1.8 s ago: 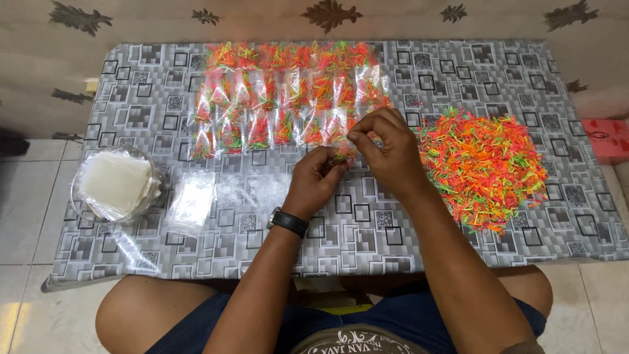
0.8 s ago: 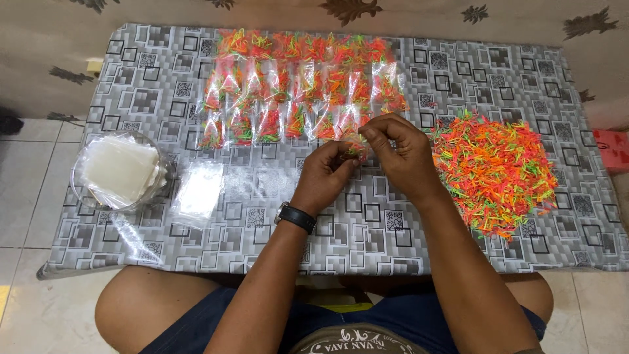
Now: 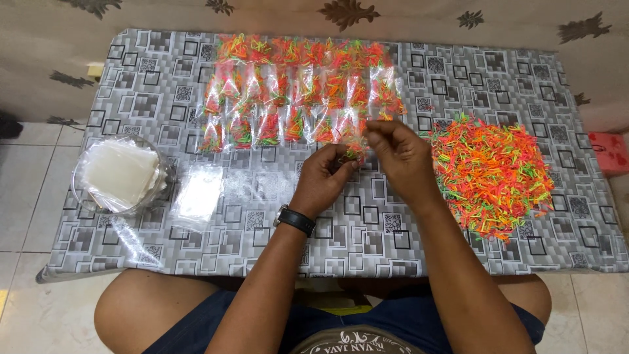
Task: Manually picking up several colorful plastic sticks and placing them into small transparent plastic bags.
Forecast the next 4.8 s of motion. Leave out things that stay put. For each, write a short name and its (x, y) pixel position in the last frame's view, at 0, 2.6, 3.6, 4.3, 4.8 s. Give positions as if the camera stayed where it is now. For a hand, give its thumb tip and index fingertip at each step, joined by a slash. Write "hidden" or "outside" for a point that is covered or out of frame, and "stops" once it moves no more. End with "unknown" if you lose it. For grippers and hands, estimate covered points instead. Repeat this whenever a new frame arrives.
small clear bag of colorful sticks: (354, 148) (361, 163) (309, 155) (339, 173) (341, 172)
right hand: (371, 137)/(365, 130) (373, 164)/(369, 163) (339, 180)/(338, 175) (353, 157)/(351, 165) (357, 156)/(356, 165)

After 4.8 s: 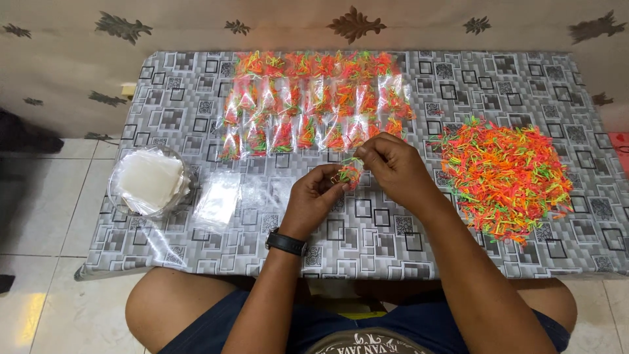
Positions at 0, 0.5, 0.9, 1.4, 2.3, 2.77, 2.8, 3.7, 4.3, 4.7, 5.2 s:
small clear bag of colorful sticks: (349, 172) (350, 176) (349, 173) (346, 170) (355, 140) (368, 156) (368, 156) (374, 155) (358, 148) stops
pinch of colorful plastic sticks: hidden hidden hidden hidden hidden (439, 141) (432, 139) (380, 142) hidden hidden hidden
left hand: (346, 188)/(342, 169) (348, 190)/(346, 171) (345, 187)/(343, 168) (336, 176)/(335, 165) (349, 156)/(346, 135) (362, 167)/(363, 148) (363, 167)/(363, 149) (363, 169)/(367, 152) (354, 158)/(351, 144) stops
right hand: (362, 155)/(361, 164) (362, 156)/(358, 161) (367, 154)/(358, 150) (365, 182)/(356, 174) (466, 169)/(476, 163) (443, 152)/(446, 146) (435, 149)/(437, 143) (389, 144)/(382, 140) (426, 164)/(424, 153) (389, 177)/(385, 165) (442, 163)/(441, 156)

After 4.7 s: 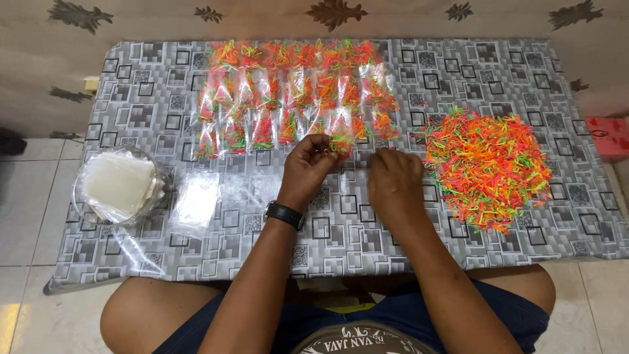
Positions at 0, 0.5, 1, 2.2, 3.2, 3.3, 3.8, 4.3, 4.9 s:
small clear bag of colorful sticks: (340, 144) (342, 145) (343, 144) (352, 155) (349, 158) (349, 160) (350, 152) (338, 146) (346, 152)
left hand: (333, 156)/(331, 141) (334, 156)/(332, 142) (335, 154)/(332, 140) (342, 164)/(347, 150) (341, 162)/(346, 148) (342, 162)/(346, 148) (339, 159)/(341, 144) (332, 153)/(327, 138) (341, 158)/(339, 147)
right hand: (373, 173)/(369, 160) (425, 156)/(424, 150) (388, 160)/(387, 148) (361, 144)/(357, 144) (358, 153)/(355, 150) (356, 152)/(355, 149) (383, 154)/(365, 127) (387, 171)/(398, 150) (375, 138)/(385, 113)

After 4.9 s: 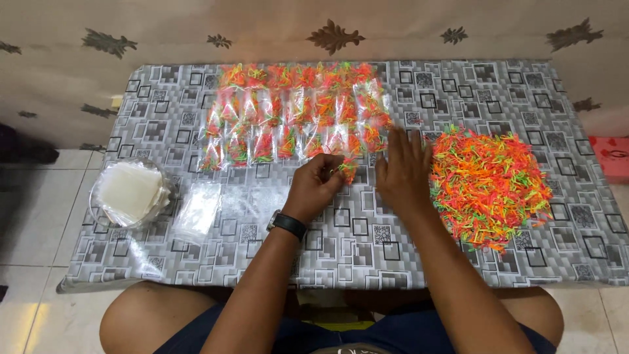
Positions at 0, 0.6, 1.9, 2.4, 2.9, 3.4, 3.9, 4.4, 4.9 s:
small clear bag of colorful sticks: (347, 168) (338, 168) (325, 163) (221, 154) (209, 148) (202, 163) stops
left hand: (344, 174)/(343, 163) (340, 172)/(341, 159) (335, 167)/(336, 161) (229, 147)/(225, 141) (222, 156)/(201, 143) (250, 175)/(229, 156) (287, 208)/(274, 188) stops
right hand: (377, 155)/(388, 131) (373, 151)/(391, 126) (380, 169)/(392, 156) (373, 173)/(385, 159) (373, 172)/(384, 159) (374, 172)/(389, 159) (376, 172)/(387, 154) (368, 176)/(374, 159) (350, 185)/(339, 171)

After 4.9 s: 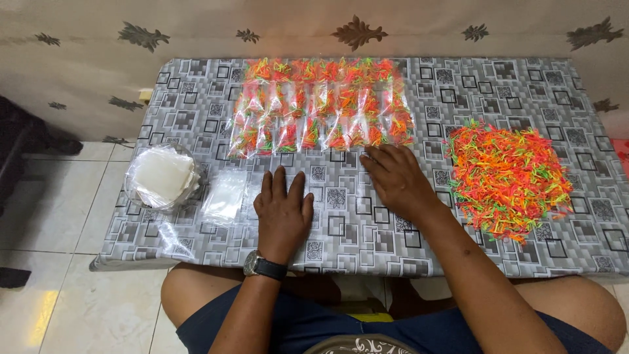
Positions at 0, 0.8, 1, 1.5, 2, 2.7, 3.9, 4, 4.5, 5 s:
small transparent plastic bag: hidden hidden hidden hidden hidden (262, 190) (330, 171) (353, 170) (369, 170) (373, 172)
left hand: (310, 195)/(302, 175) (310, 196)/(302, 172) (310, 193)/(302, 170) (311, 194)/(303, 168) (311, 197)/(308, 172) (278, 200)/(267, 181) (321, 159)/(326, 151) (345, 164)/(347, 152) (361, 167)/(364, 164) (363, 166)/(368, 166)
right hand: (372, 172)/(361, 159) (385, 165)/(382, 151) (408, 156)/(423, 135) (437, 138)/(453, 119) (471, 153)/(473, 144) (484, 166)/(486, 159) unknown

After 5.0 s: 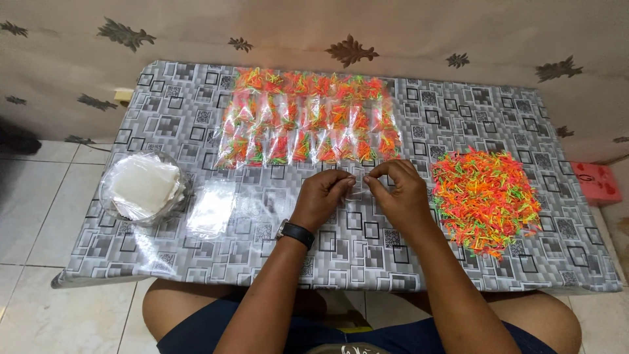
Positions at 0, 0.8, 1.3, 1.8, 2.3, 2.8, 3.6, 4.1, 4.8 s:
small transparent plastic bag: (358, 187) (352, 183) (356, 177) (345, 173) (351, 179) (352, 178) (350, 178) (343, 172) (342, 172)
small clear bag of colorful sticks: (365, 148) (365, 148) (365, 148) (365, 148) (365, 148) (365, 148) (365, 148) (365, 148) (371, 162)
pinch of colorful plastic sticks: hidden hidden hidden (459, 180) (390, 162) (364, 170) (345, 185) (340, 178) (339, 178)
left hand: (348, 180)/(353, 180) (359, 200)/(354, 166) (357, 194)/(353, 165) (352, 188)/(340, 159) (355, 193)/(348, 163) (355, 195)/(348, 164) (355, 193)/(347, 163) (350, 186)/(336, 159) (350, 185)/(336, 160)
right hand: (368, 180)/(369, 178) (360, 188)/(349, 181) (381, 186)/(374, 170) (459, 186)/(461, 181) (389, 167)/(393, 160) (371, 179)/(369, 173) (372, 173)/(367, 171) (361, 196)/(355, 185) (359, 195)/(362, 181)

